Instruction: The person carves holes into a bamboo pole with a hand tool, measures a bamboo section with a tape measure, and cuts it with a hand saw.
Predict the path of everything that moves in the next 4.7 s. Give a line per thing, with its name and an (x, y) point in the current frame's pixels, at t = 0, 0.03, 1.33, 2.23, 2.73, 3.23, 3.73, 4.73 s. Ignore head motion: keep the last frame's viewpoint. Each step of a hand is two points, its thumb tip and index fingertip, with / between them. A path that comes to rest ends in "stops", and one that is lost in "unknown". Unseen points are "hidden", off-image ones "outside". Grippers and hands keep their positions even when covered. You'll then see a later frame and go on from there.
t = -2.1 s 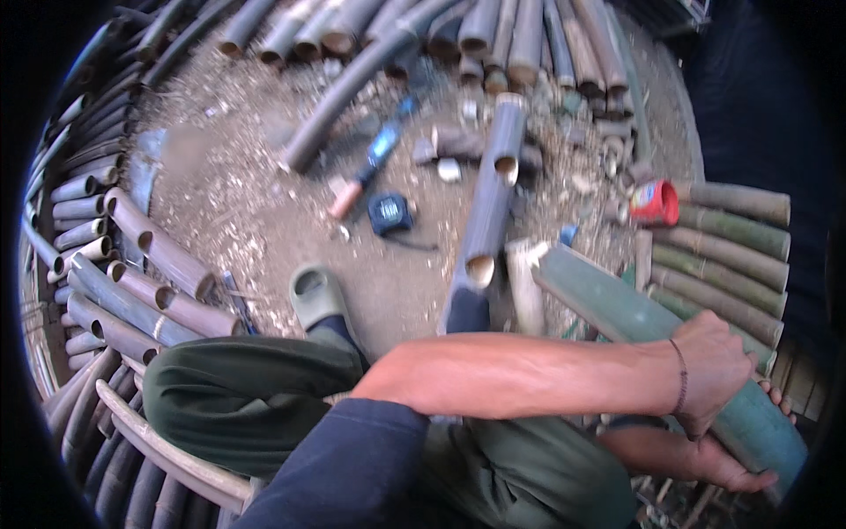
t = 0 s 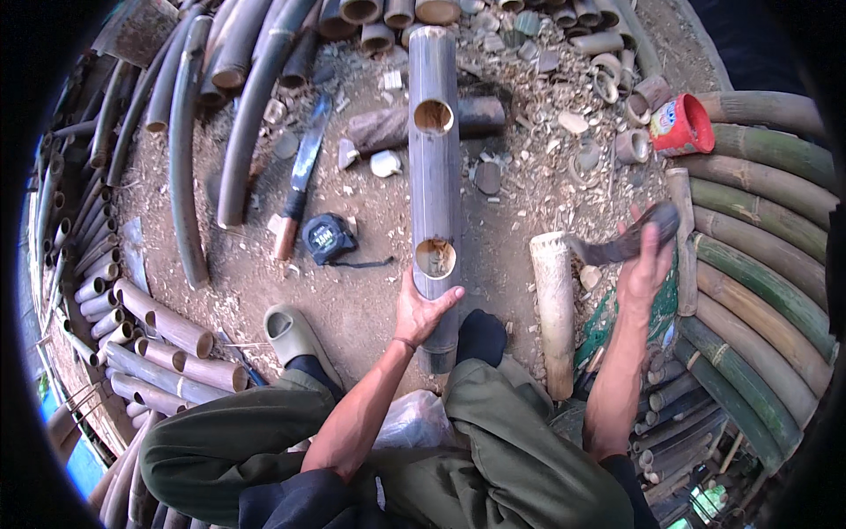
dark bamboo tube with two holes: (434, 192) (435, 191) (438, 192) (440, 194) (428, 192) (424, 194) (420, 189) (216, 140)
curved carving knife: (628, 242) (630, 242) (541, 247) (484, 324) (470, 329) (462, 326) (526, 239) (599, 209)
left hand: (463, 291)/(424, 261) (463, 288)/(425, 259) (458, 277)/(426, 251) (462, 268)/(425, 258) (423, 269)/(417, 253) (428, 265)/(415, 258) (426, 260)/(408, 252) (299, 255)/(263, 216)
right hand: (648, 228)/(655, 207) (651, 223)/(650, 198) (552, 201)/(537, 207) (464, 351)/(459, 344) (446, 357)/(440, 345) (434, 345)/(433, 338) (462, 198)/(473, 186) (583, 234)/(576, 186)

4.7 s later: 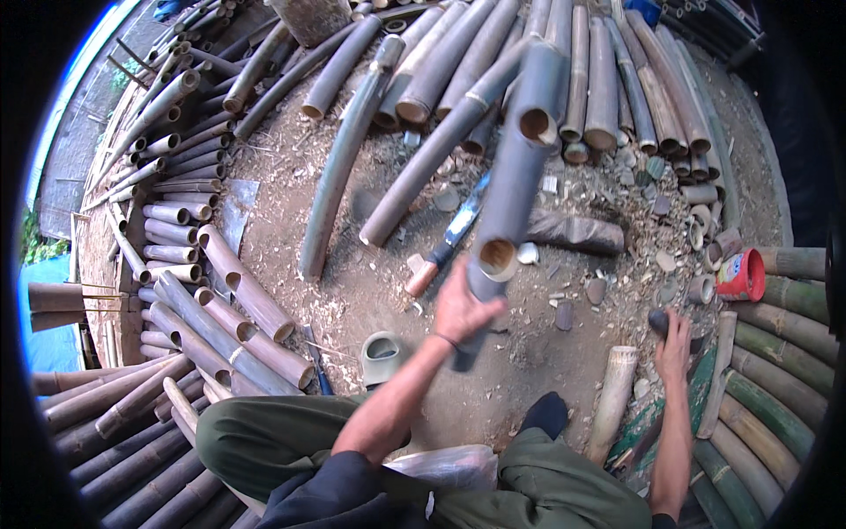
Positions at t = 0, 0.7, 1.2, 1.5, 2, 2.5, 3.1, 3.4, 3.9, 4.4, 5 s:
dark bamboo tube with two holes: (512, 196) (381, 109) (342, 115) stops
left hand: (501, 300)/(469, 255) (377, 188)/(345, 158) (348, 323)/(341, 282) (463, 392)/(456, 338) (498, 478)/(500, 433) (587, 450)/(588, 397) (710, 342)/(713, 299) (728, 345)/(731, 307) (763, 357)/(769, 322) (761, 327)/(765, 293) (775, 429)/(791, 406)
right hand: (665, 343)/(672, 310) (638, 359)/(662, 352) (637, 437)/(666, 422) (638, 467)/(665, 457) (636, 471)/(665, 458) (638, 490)/(660, 483) outside outside outside outside unknown

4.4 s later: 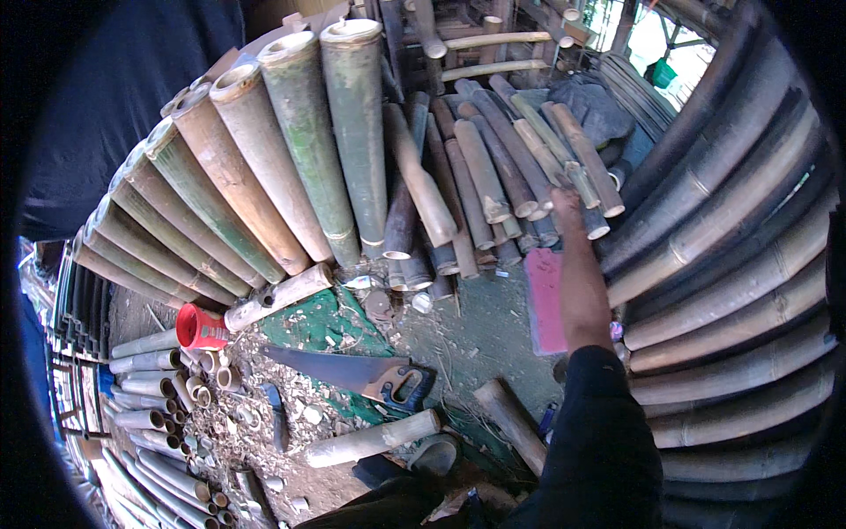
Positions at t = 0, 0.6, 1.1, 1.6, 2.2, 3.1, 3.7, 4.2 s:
short tan bamboo tube with node: (543, 159) (504, 209) (288, 453) hidden hidden hidden hidden hidden
short slim brown bamboo piece: (469, 194) (469, 194) (469, 194) (469, 194) (543, 136) hidden hidden hidden
left hand: outside (203, 461)/(183, 435) (294, 447)/(278, 420) (232, 517)/(215, 500) (230, 495)/(215, 475) outside unknown
right hand: (539, 190)/(549, 185) (471, 278)/(488, 245) (374, 334)/(379, 287) (518, 200)/(523, 216) (500, 184)/(506, 190) outside outside outside

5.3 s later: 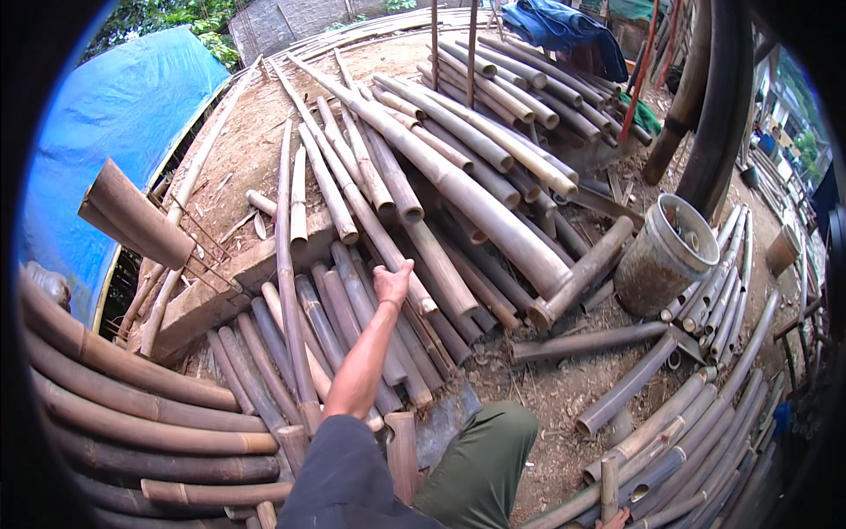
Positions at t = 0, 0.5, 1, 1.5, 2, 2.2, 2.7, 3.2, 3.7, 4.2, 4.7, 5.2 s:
black tape measure: (532, 527) (532, 527) (532, 527) (532, 527) (532, 527) (532, 527) (532, 527) (532, 527) (532, 527) (532, 527) outside outside
short tan bamboo tube with node: (609, 492) (627, 377) (513, 227) (503, 232) (502, 229) (506, 230) (569, 248) (631, 468) (665, 488) (649, 490) stops
long thin pale bamboo pole: (350, 192) (297, 194) (339, 176) (339, 176) (339, 176) (339, 176) (339, 176) hidden hidden hidden hidden hidden
green and cream bamboo pole: (341, 148) (341, 148) (327, 143) (338, 144) (344, 172) (358, 200) (351, 234) (553, 218) (710, 465) outside outside outside
left hand: (407, 266)/(382, 271) (350, 276)/(333, 267) (357, 203)/(347, 184) (352, 181)/(353, 172) (351, 221)/(348, 202) (342, 241)/(372, 234) (344, 275)/(368, 282) (529, 369)/(519, 350) outside/(651, 526) outside outside outside
right hand: (595, 519)/(620, 506) (579, 417)/(612, 397) (488, 241)/(506, 217) (486, 235)/(502, 211) (484, 236)/(502, 213) (483, 242)/(502, 224) (533, 287)/(557, 262) (635, 492)/(645, 489) (671, 523)/(677, 519) outside outside outside

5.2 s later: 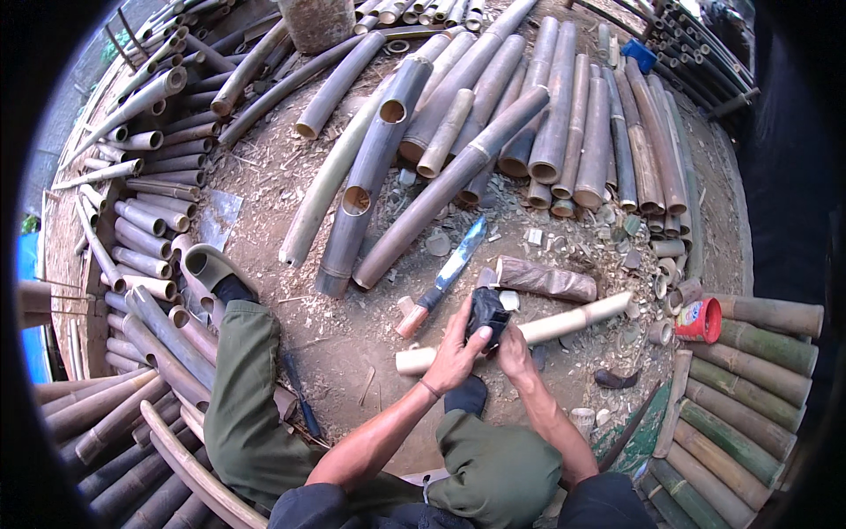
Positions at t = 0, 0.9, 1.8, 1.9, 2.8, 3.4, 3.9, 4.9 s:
black tape measure: (486, 317) (389, 284) (331, 247) (331, 246) (324, 245) (339, 245) (515, 404) (592, 420)
green and cream bamboo pole: (522, 333) (522, 333) (522, 333) (522, 333) (522, 333) (522, 333) (522, 333) (511, 284)
left hand: (488, 331)/(470, 298) (383, 272)/(371, 255) (333, 234)/(339, 232) (333, 234)/(339, 232) (329, 236)/(335, 237) (340, 249)/(332, 239) (513, 380)/(503, 365) (500, 332)/(497, 298)
right hand: (498, 319)/(486, 309) (389, 258)/(392, 249) (390, 104)/(408, 99) (390, 103)/(408, 99) (382, 105)/(400, 105) (412, 95)/(431, 90) (522, 382)/(505, 369) (586, 303)/(598, 280)

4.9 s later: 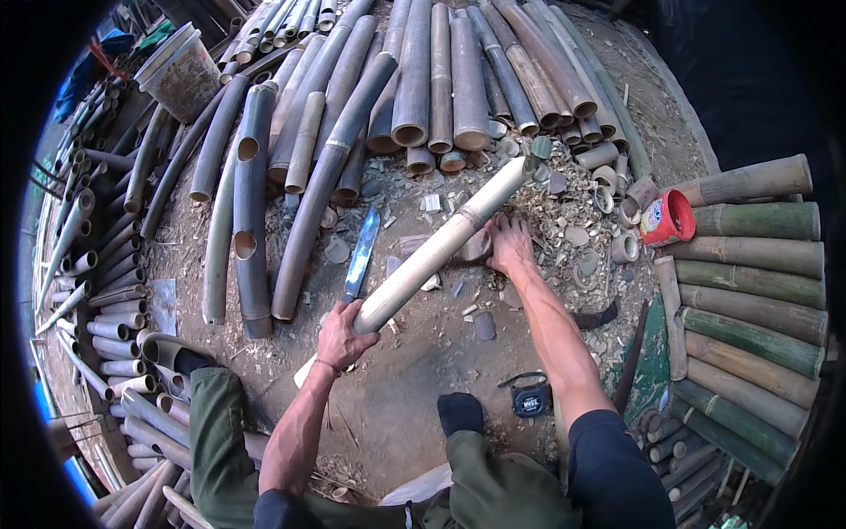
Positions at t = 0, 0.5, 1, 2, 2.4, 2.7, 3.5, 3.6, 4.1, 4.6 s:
black tape measure: (531, 399) (521, 426) (428, 468) (549, 291) (558, 290) (510, 333) (441, 357) stops
short brown wooden log: (456, 246) (461, 318) stops
green and cream bamboo pole: (420, 268) (418, 325) (415, 327) (415, 327) (415, 327) (415, 327) (443, 323) stops
left hand: (376, 338)/(363, 303) (352, 384)/(345, 353) (428, 441)/(433, 438) (270, 371)/(274, 372) (272, 372)/(275, 373) (269, 379)/(275, 380) (378, 356)/(384, 349) (381, 358)/(388, 353) (385, 367)/(390, 363) (384, 368)/(384, 361)
right hand: (489, 262)/(494, 230) (495, 424)/(513, 396) (433, 467)/(430, 433) (552, 297)/(549, 268) (559, 293)/(556, 265) (523, 327)/(518, 298) (453, 358)/(442, 336) (454, 356)/(442, 336) (456, 355)/(443, 335) (453, 362)/(440, 342)

